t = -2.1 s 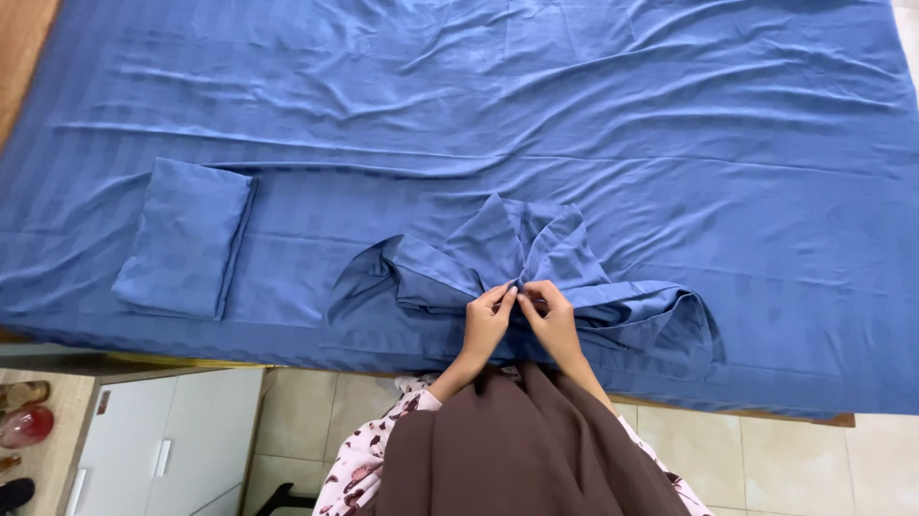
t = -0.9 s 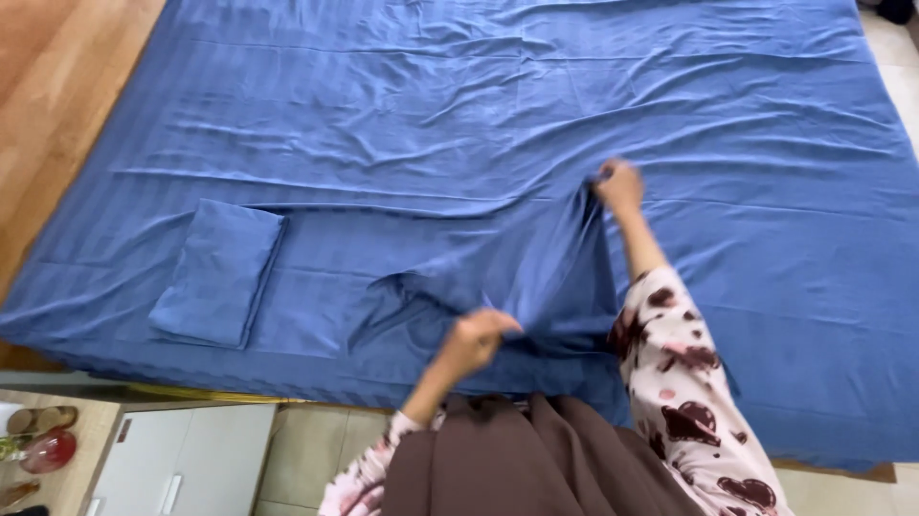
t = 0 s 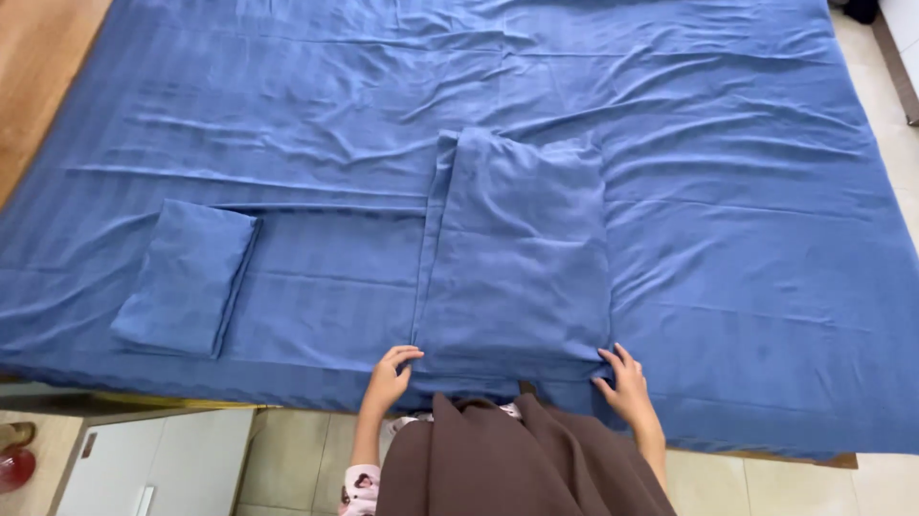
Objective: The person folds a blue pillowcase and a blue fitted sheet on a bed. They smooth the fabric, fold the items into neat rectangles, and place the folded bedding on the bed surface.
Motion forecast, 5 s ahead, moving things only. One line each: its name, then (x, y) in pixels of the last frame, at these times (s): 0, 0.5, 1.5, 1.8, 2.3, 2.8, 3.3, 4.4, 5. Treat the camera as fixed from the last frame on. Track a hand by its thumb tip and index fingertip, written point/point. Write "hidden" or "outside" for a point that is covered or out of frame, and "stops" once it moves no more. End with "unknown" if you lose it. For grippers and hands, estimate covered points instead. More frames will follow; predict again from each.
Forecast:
blue pillowcase: (517, 255) (518, 257) (537, 265) (541, 276) (538, 270) (534, 260) (533, 271) (544, 293) (528, 317)
left hand: (409, 365)/(419, 353) (427, 351)/(414, 339) (476, 175)/(456, 167) (481, 159)/(475, 169) (474, 154)/(463, 153) (464, 130)/(454, 131) (456, 152)/(444, 152) (366, 265)/(358, 228) (311, 291)/(293, 287)
right hand: (596, 374)/(601, 349) (603, 339)/(625, 323) (438, 368)/(434, 360) (450, 369)/(433, 366) (445, 365)/(431, 359) (439, 381)/(436, 377) (433, 389)/(433, 386) (756, 310)/(753, 297) (760, 317)/(764, 313)

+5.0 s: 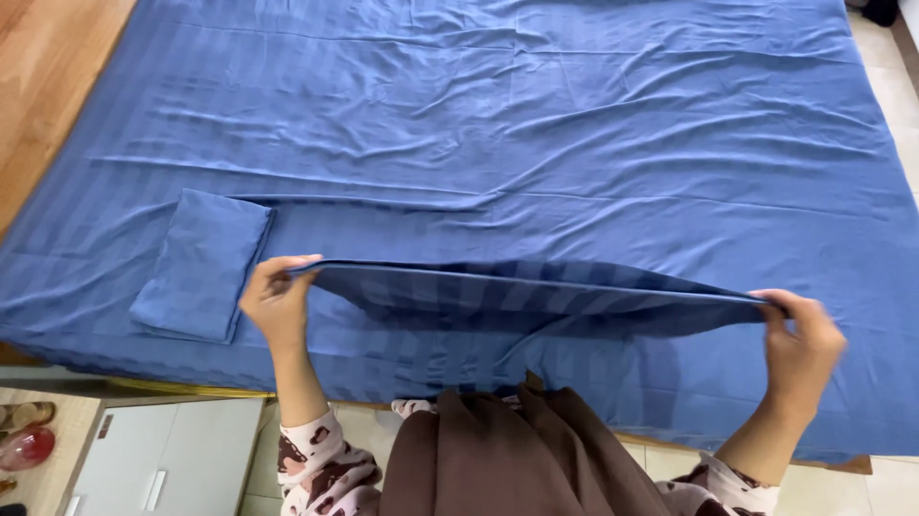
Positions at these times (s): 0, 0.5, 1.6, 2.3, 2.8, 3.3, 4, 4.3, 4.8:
blue pillowcase: (528, 297) (556, 310) (510, 272) (505, 311) (519, 290) (523, 232) (513, 221) (510, 231) (512, 230)
left hand: (318, 266)/(300, 261) (302, 240)/(294, 226) (363, 301)/(354, 297) (394, 218)/(382, 224) (388, 187)/(385, 184) (345, 123)/(343, 120) (356, 280)/(354, 273) (371, 285)/(352, 282) (364, 282)/(361, 284)
right hand: (761, 304)/(764, 299) (882, 318)/(876, 312) (643, 330)/(652, 331) (634, 233)/(652, 227) (665, 211)/(677, 203) (752, 170)/(763, 163) (668, 307)/(669, 301) (641, 304)/(661, 298) (644, 313)/(652, 310)

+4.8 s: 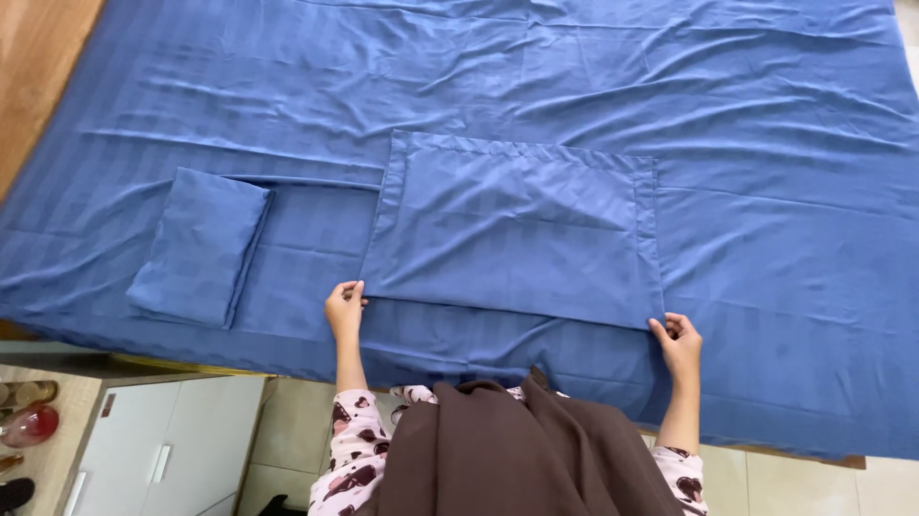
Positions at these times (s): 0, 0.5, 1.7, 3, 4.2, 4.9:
blue pillowcase: (517, 229) (515, 229) (514, 272) (509, 260) (539, 288) (525, 279)
left hand: (362, 281)/(359, 283) (508, 274)/(511, 251) (471, 207)/(461, 183) (347, 312)/(342, 313) (535, 214)/(533, 197) (507, 146)/(505, 139)
right hand: (652, 320)/(661, 316) (524, 275)/(534, 247) (572, 212)/(580, 190) (652, 345)/(655, 350) (525, 389)/(515, 364) (623, 351)/(614, 334)

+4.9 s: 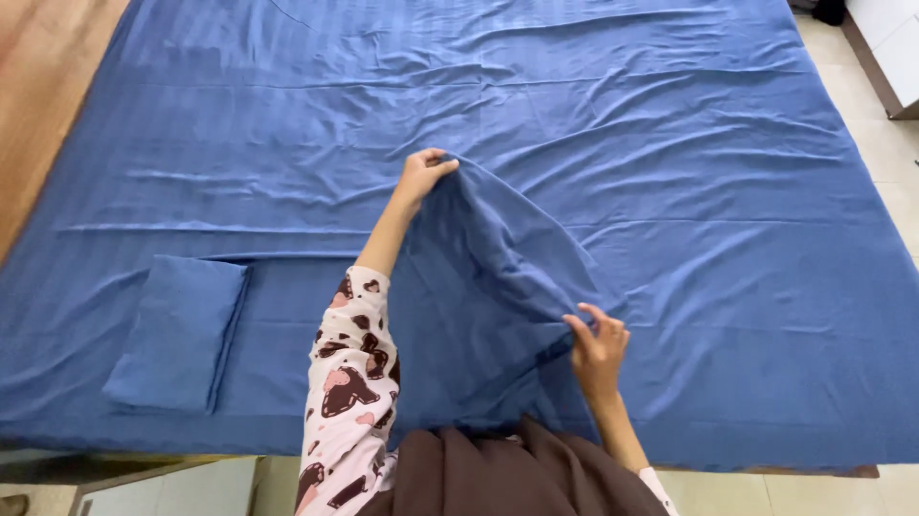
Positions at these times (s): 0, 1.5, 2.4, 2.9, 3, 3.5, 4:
blue pillowcase: (485, 280) (487, 310) (489, 318) (483, 248) (480, 285) stops
left hand: (456, 163)/(454, 158) (355, 285)/(341, 267) (364, 266)/(354, 257) (369, 327)/(365, 311) (378, 356)/(376, 341) (482, 316)/(480, 289) (430, 303)/(414, 281)
right hand: (579, 332)/(568, 316) (629, 290)/(640, 273) (639, 253)/(640, 248) (624, 289)/(619, 291) (591, 326)/(590, 327) (485, 314)/(491, 288) (551, 304)/(567, 282)

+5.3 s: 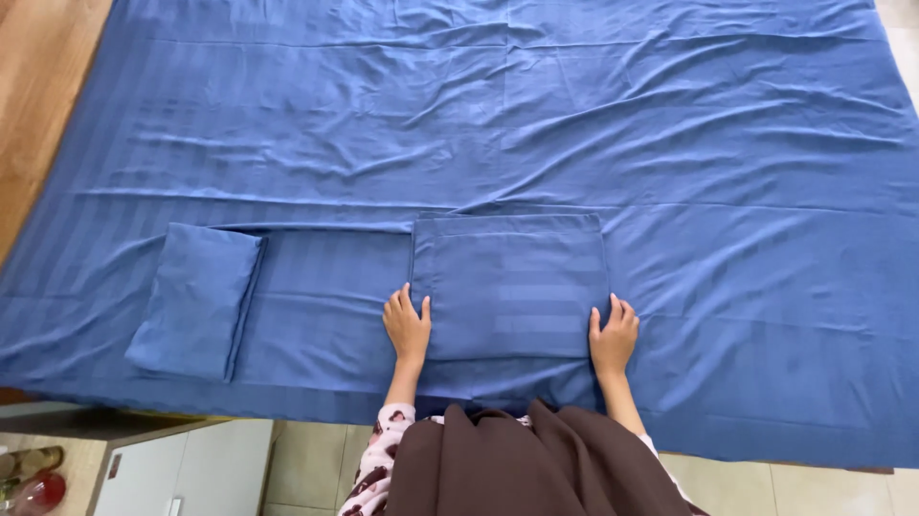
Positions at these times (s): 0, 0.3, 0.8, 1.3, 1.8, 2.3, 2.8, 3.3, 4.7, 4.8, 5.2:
blue pillowcase: (510, 287) (510, 283) (511, 278) (502, 262) (504, 269) (516, 288) (542, 328) (518, 294) (527, 288) (527, 290) (508, 318)
left hand: (428, 297)/(405, 283) (420, 321)/(401, 309) (426, 326)/(414, 320) (523, 295)/(520, 277) (530, 296)/(527, 284) (500, 268)/(497, 258) (493, 276)/(483, 268) (458, 371)/(457, 370) (507, 360)/(484, 320) (531, 381)/(512, 331) (486, 362)/(498, 343)
right hand: (595, 308)/(614, 294) (598, 336)/(620, 323) (597, 329)/(605, 331) (525, 297)/(525, 286) (522, 320)/(532, 299) (560, 349)/(579, 326) (623, 310)/(649, 307) (581, 381)/(564, 365) (558, 334)/(583, 309) (559, 334)/(585, 307) (574, 323)/(573, 304)

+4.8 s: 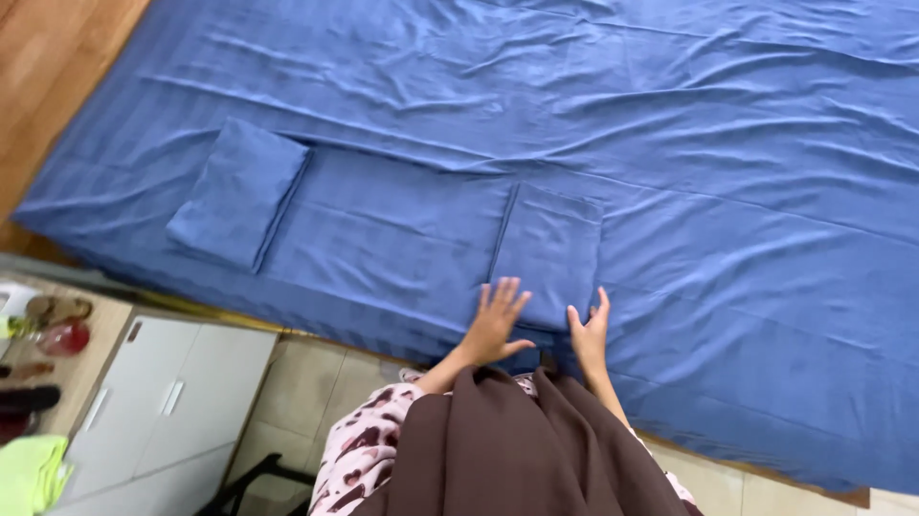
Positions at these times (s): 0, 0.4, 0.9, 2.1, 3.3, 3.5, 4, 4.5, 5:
blue pillowcase: (547, 258) (524, 279) (467, 277) (283, 191) (289, 190) (289, 189) (283, 195) (283, 190) (286, 209)
left hand: (534, 343)/(526, 291) (496, 311)/(513, 292) (392, 303)/(410, 287) (295, 257)/(281, 237) (291, 189)/(263, 178) (294, 206)/(266, 193) (286, 241)/(234, 257) (293, 237)/(278, 234) (292, 254)/(270, 260)
right hand: (569, 308)/(601, 287) (587, 296)/(590, 281) (527, 256)/(518, 254) (348, 160)/(362, 139) (286, 177)/(273, 158) (302, 158)/(295, 148) (330, 202)/(337, 175) (330, 207)/(334, 181) (340, 216)/(340, 202)

